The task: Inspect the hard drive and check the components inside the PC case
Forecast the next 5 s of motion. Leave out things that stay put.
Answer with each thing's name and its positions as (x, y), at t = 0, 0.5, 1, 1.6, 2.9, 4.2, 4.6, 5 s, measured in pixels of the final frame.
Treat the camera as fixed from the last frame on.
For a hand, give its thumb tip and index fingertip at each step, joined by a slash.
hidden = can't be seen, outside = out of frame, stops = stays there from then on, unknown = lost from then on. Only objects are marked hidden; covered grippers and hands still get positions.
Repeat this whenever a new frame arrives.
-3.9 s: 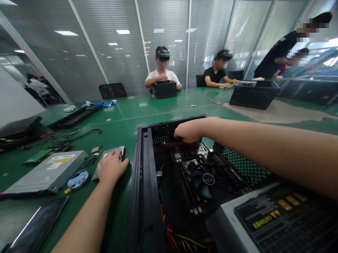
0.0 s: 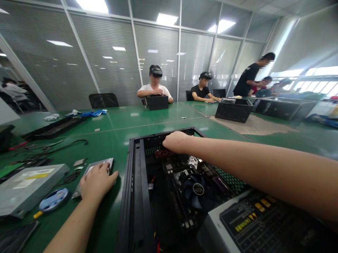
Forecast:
black open PC case: (190, 200) (190, 200) (190, 200) hidden (158, 136) (161, 131) stops
3.5-inch hard drive: (94, 177) (94, 177) (94, 177) (94, 177) (95, 179) (127, 170) (154, 174) (156, 173)
left hand: (116, 169)/(109, 164) (116, 169)/(109, 164) (115, 170)/(109, 164) (114, 172)/(109, 165) (113, 173)/(105, 167) (113, 166)/(123, 163) (142, 173)/(147, 168) (147, 177)/(147, 169)
right hand: (172, 149)/(169, 148) (176, 157)/(169, 152) (178, 159)/(170, 153) unknown

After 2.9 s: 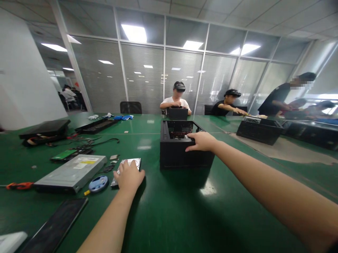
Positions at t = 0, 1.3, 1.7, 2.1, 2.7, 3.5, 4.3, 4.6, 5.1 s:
3.5-inch hard drive: (127, 172) (161, 168) (181, 178) (182, 177) (182, 178) (183, 179) (181, 179) (183, 177) (184, 175)
left hand: (142, 170)/(135, 164) (152, 163)/(158, 162) (173, 174)/(174, 171) (175, 179)/(174, 172) (176, 181)/(173, 173) (178, 183)/(174, 172) (175, 184)/(174, 171) (181, 185)/(176, 169) (183, 186)/(171, 164)
right hand: (186, 151)/(188, 137) (191, 182)/(186, 172) (189, 176)/(184, 179) (190, 177)/(186, 180) (190, 179)/(186, 179) (190, 181)/(187, 180) (189, 186)/(184, 181) (189, 190)/(185, 180) (188, 190)/(186, 176)

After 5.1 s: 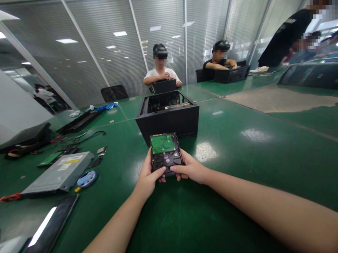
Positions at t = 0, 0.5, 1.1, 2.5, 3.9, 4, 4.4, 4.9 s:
left hand: (165, 166)/(153, 146) (167, 168)/(152, 146) (167, 168)/(153, 146) (161, 161)/(160, 151) (160, 161)/(160, 154) (160, 162)/(160, 154) (158, 164)/(157, 154) (156, 163)/(152, 150)
right hand: (171, 168)/(171, 155) (170, 171)/(171, 153) (171, 170)/(172, 150) (176, 155)/(173, 154) (176, 156)/(173, 156) (176, 157)/(173, 156) (177, 159)/(174, 155) (175, 162)/(171, 157)

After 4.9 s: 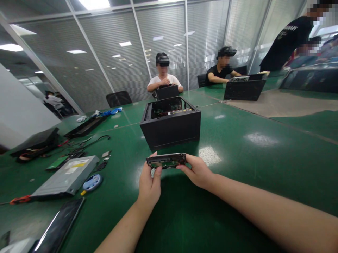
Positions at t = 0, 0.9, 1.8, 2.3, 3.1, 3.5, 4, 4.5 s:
3.5-inch hard drive: (166, 161) (174, 170) (183, 165) (181, 160) (181, 162) (176, 164) (177, 168) (177, 169)
left hand: (160, 168)/(156, 154) (183, 200)/(168, 155) (183, 191)/(177, 160) (178, 184)/(163, 152) (180, 187)/(163, 153) (180, 189)/(165, 155) (188, 197)/(174, 159) (189, 199)/(175, 160)
right hand: (178, 167)/(175, 161) (183, 154)/(168, 162) (192, 149)/(173, 157) (191, 146)/(176, 154) (186, 165)/(176, 157) (177, 162)/(173, 159) (180, 169)/(169, 157) (179, 172)/(169, 157)

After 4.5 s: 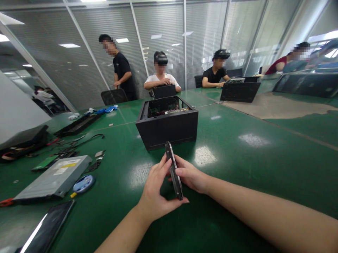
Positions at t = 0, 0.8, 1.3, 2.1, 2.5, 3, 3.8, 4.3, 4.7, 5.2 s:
black open PC case: (168, 120) (168, 120) (168, 120) (168, 120) (168, 120) (168, 120) (168, 120) (168, 120) (167, 123) (169, 131)
3.5-inch hard drive: (174, 170) (174, 170) (173, 169) (167, 161) (164, 162) (152, 166) (120, 167) (116, 170) stops
left hand: (186, 201)/(171, 161) (184, 199)/(172, 162) (184, 198)/(168, 160) (165, 176)/(154, 152) (163, 171)/(150, 152) (164, 174)/(140, 150) (132, 167)/(113, 158) (132, 165)/(116, 160) (132, 166)/(117, 161) (130, 162)/(122, 160)
right hand: (175, 173)/(165, 158) (179, 176)/(164, 157) (179, 176)/(164, 157) (175, 163)/(175, 150) (175, 161)/(174, 149) (174, 178)/(163, 160) (172, 181)/(163, 164) (165, 157)/(161, 143) (160, 124)/(166, 116) (165, 134)/(171, 125)

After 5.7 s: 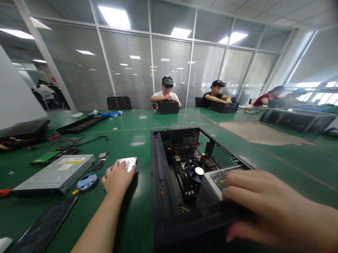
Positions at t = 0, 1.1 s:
black open PC case: (200, 186) (197, 194)
right hand: (230, 232)/(224, 210) (189, 150)/(182, 149)

